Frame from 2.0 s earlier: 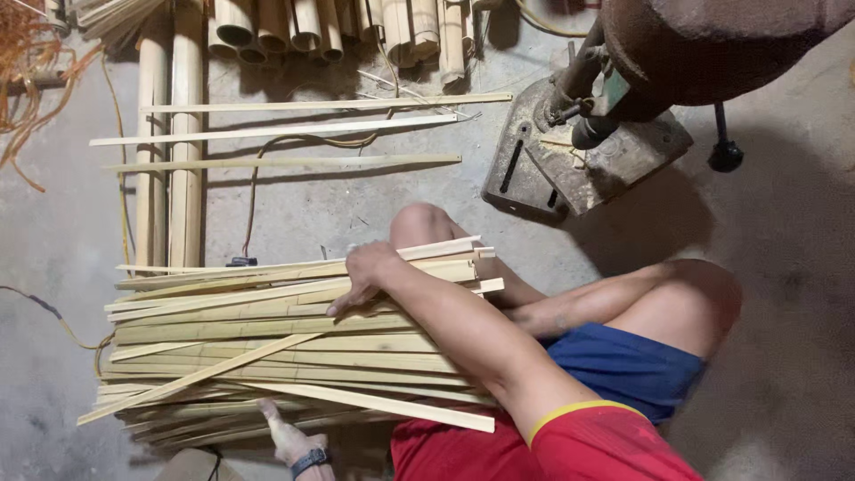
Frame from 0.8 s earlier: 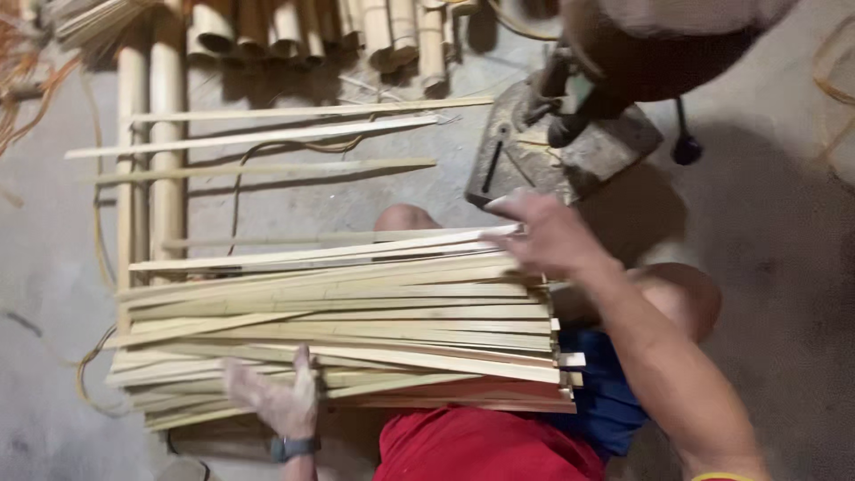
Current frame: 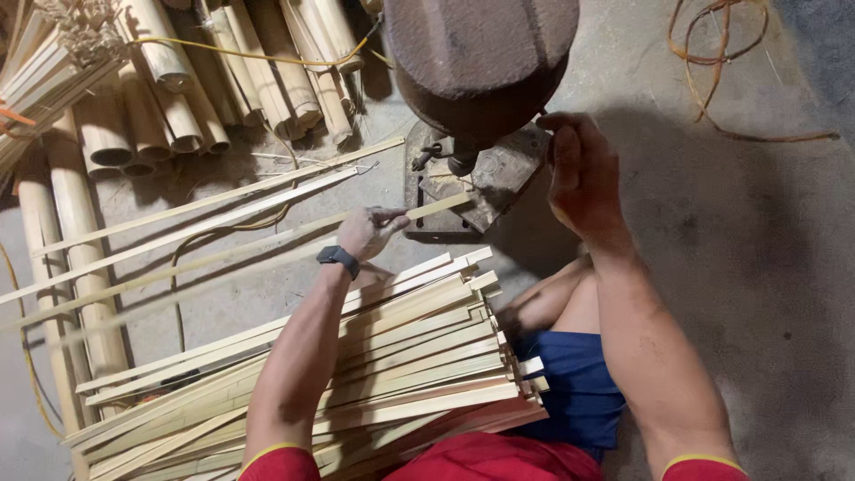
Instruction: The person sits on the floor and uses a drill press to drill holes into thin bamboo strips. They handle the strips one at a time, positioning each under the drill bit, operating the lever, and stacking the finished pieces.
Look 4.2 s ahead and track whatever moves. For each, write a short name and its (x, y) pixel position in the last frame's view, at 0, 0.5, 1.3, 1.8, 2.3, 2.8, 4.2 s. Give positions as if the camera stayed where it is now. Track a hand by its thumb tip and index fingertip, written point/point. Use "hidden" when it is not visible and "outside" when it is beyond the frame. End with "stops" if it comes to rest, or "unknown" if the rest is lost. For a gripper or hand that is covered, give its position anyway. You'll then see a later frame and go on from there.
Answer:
drill press lever with black knob: (553, 126) (582, 32) (562, 77) (556, 107) (556, 127) (575, 53) (580, 74)
thin greenish bamboo strip: (254, 267) (240, 246) (221, 246) (222, 249) (229, 250) (211, 262) (212, 258)
thin pale bamboo strip: (254, 331) (254, 331) (254, 331) (254, 331) (254, 331) (254, 331) (241, 220)
left hand: (404, 221)/(405, 213) (396, 204)/(402, 194) (394, 201)/(408, 191) (418, 195)/(419, 190) (416, 196)/(420, 190) (378, 200)/(363, 181) (412, 192)/(418, 185)
right hand: (560, 126)/(542, 125) (597, 19)/(565, 41) (575, 61)/(554, 71) (568, 99)/(556, 102) (561, 133)/(552, 122) (590, 34)/(568, 61) (582, 52)/(563, 86)

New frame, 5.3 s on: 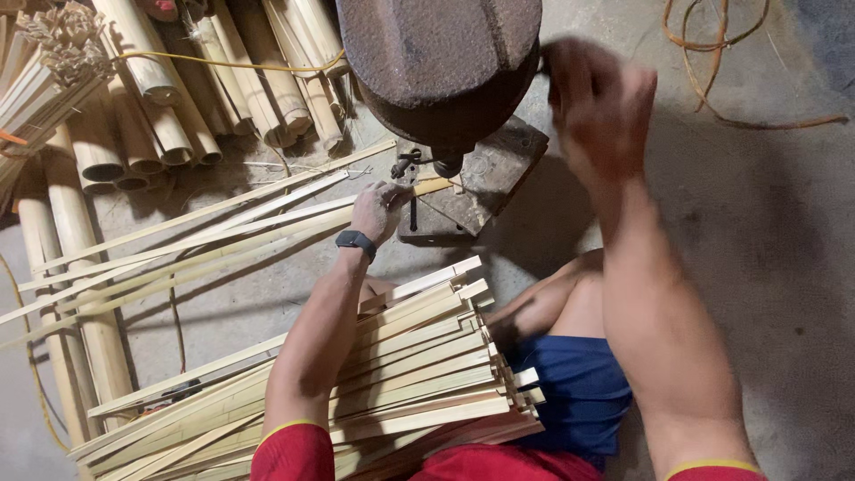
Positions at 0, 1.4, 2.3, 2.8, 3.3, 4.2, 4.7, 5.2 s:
drill press lever with black knob: (552, 67) (550, 45) (542, 97) (539, 109) (541, 29) (539, 53) (540, 78) (536, 108)
thin whitish bamboo strip: (267, 345) (267, 345) (267, 345) (267, 345) (267, 345) (232, 247) (234, 238) (230, 240)
left hand: (403, 198)/(411, 192) (409, 200)/(404, 190) (410, 194)/(405, 185) (410, 196)/(405, 188) (395, 198)/(380, 197) (407, 195)/(403, 187) stops
right hand: (571, 50)/(548, 84) (554, 22)/(546, 55) (546, 83)/(533, 91) (550, 105)/(537, 106) (548, 11)/(549, 35) (548, 29)/(529, 44) (549, 55)/(531, 70) (542, 101)/(531, 103)

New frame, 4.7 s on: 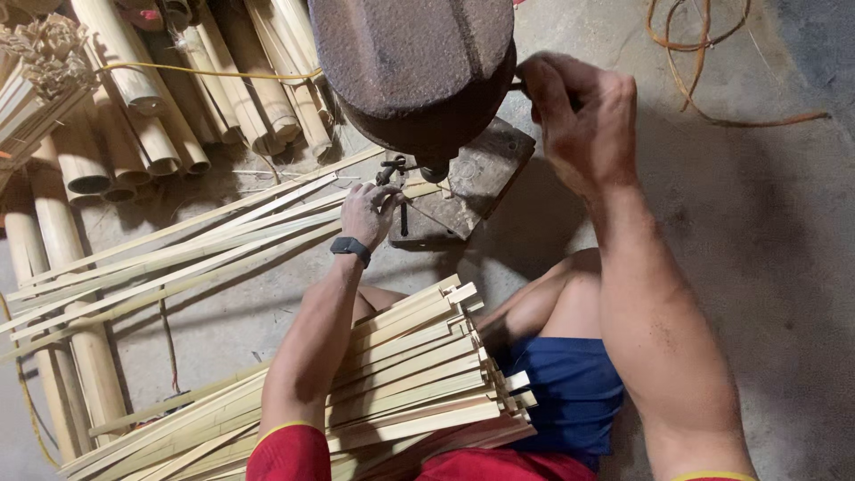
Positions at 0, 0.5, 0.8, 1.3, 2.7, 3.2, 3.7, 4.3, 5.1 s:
drill press lever with black knob: (526, 87) (523, 116) (522, 125) (529, 40) (523, 60) (527, 88) (524, 107) (526, 122) (528, 55)
thin whitish bamboo strip: (224, 254) (221, 255) (220, 257) (204, 262) hidden hidden hidden hidden hidden
thin olive bamboo strip: (227, 383) (227, 383) (227, 383) (227, 383) (226, 244) (224, 226) (231, 229) (231, 228) hidden
left hand: (402, 197)/(397, 194) (403, 198)/(397, 194) (403, 199)/(398, 195) (358, 210)/(351, 190) (395, 201)/(390, 195) (396, 193)/(392, 186) (398, 195)/(392, 188) (398, 194)/(392, 189) (387, 306)/(388, 303)
right hand: (533, 64)/(517, 78) (528, 109)/(518, 111) (529, 125)/(519, 122) (543, 20)/(538, 70) (532, 33)/(519, 62) (537, 69)/(519, 77) (528, 102)/(516, 104) (532, 121)/(520, 116) (540, 25)/(542, 84)

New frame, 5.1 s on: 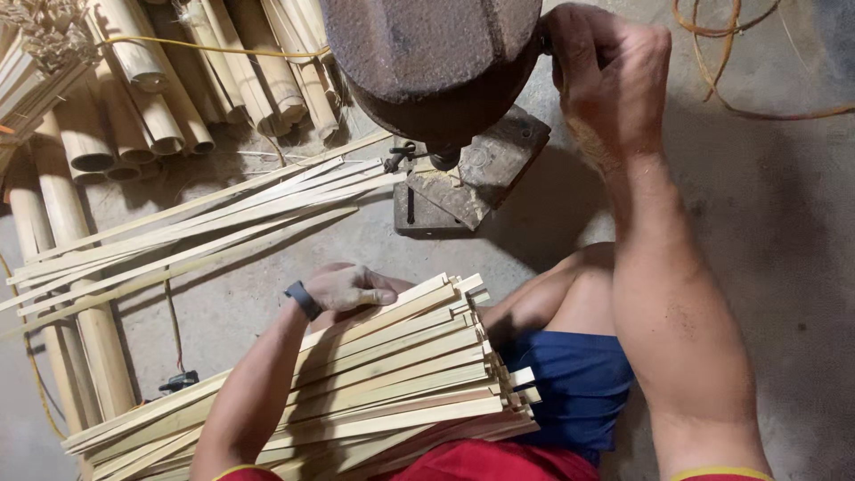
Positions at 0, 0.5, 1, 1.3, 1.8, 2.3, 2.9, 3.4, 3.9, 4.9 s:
drill press lever with black knob: (546, 41) (543, 54) (539, 59) (548, 27) (546, 82) (541, 106) (547, 80) (552, 39) (582, 57) (559, 62)
thin bamboo strip: (261, 354) (272, 299) (229, 248) (229, 235) (229, 237) (229, 236) (230, 239) (204, 228) hidden hidden
thin bamboo strip: hidden hidden hidden hidden hidden hidden hidden hidden (197, 390) (240, 367)
left hand: (391, 298)/(391, 295) (377, 231)/(381, 214) (399, 192)/(395, 185) (406, 191)/(402, 183) (406, 190)/(401, 185) (406, 191)/(400, 187) (408, 193)/(403, 189) (339, 200)/(354, 182) (442, 293)/(466, 276) (373, 300)/(377, 287)
right hand: (561, 9)/(560, 73) (553, 28)/(536, 58) (552, 39)/(531, 62) outside/(558, 39) (552, 66)/(540, 73) (549, 101)/(537, 104) (567, 56)/(541, 78) (564, 19)/(565, 72) (588, 22)/(591, 83) (569, 21)/(561, 82)

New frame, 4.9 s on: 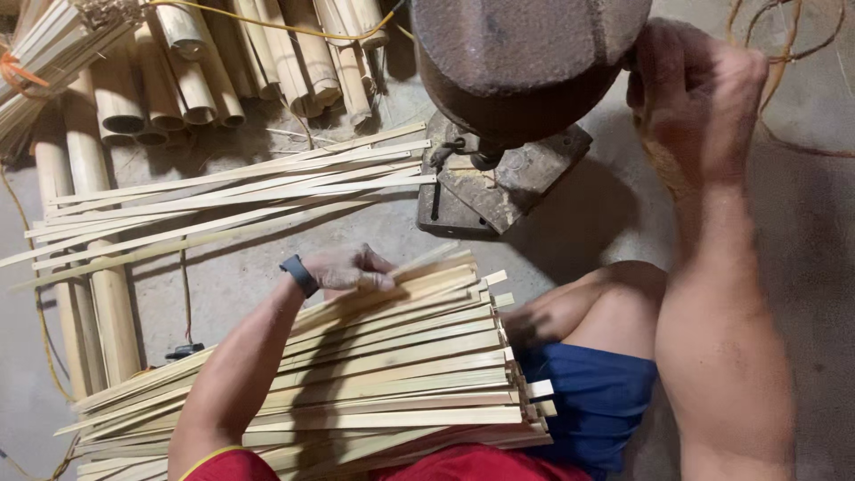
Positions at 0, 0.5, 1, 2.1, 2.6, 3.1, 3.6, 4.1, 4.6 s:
drill press lever with black knob: (637, 64) (640, 60) (636, 59) (612, 122) (636, 43) (637, 50) (624, 59) (619, 89) (609, 115)
thin bamboo strip: (261, 337) (244, 252) (261, 218) (262, 215) (258, 226) (255, 201) stops
thin bamboo strip: hidden hidden hidden hidden hidden (266, 313) (253, 220) (253, 200) (253, 202)
left hand: (391, 285)/(395, 273) (422, 202)/(421, 195) (434, 185)/(428, 179) (432, 185)/(428, 178) (425, 189)/(425, 181) (406, 241)/(410, 235) (434, 189)/(435, 180) (437, 184)/(439, 176) (438, 183)/(437, 179)
right hand: (659, 22)/(633, 85) (661, 23)/(630, 82) (655, 26)/(625, 80) (622, 124)/(608, 118) (655, 14)/(628, 48) (657, 22)/(626, 79) (645, 31)/(616, 93) (646, 71)/(615, 88) (621, 114)/(604, 112)

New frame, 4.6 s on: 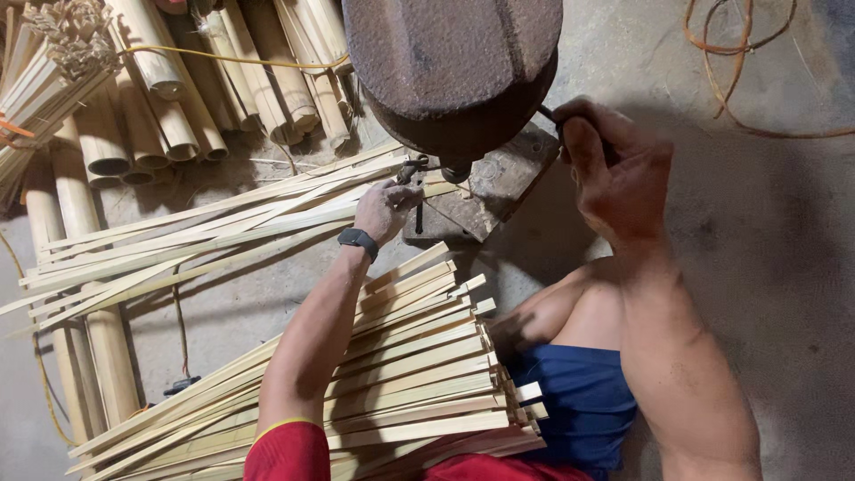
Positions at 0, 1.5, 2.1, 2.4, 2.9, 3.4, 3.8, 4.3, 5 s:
drill press lever with black knob: (560, 122) (567, 65) (562, 76) (556, 102) (556, 123) (558, 59) (563, 64) (554, 74) (565, 70)
thin bamboo strip: hidden (259, 305) (251, 237) (252, 237) (249, 239) (240, 237) hidden hidden hidden
thin bamboo strip: hidden hidden (279, 346) (279, 346) (279, 346) (279, 346) (267, 337) (233, 253) (256, 240)
left hand: (419, 198)/(418, 193) (406, 222)/(403, 208) (418, 198)/(416, 190) (418, 197)/(418, 188) (418, 199)/(417, 190) (396, 199)/(402, 189) (399, 246)/(405, 235) (409, 207)/(412, 203) (426, 192)/(421, 179)
right hand: (569, 120)/(556, 119) (583, 39)/(559, 81) (577, 49)/(553, 77) (570, 90)/(550, 113) (565, 118)/(552, 121) (578, 37)/(551, 74) (577, 35)/(557, 79) (572, 50)/(547, 75) (580, 43)/(554, 68)

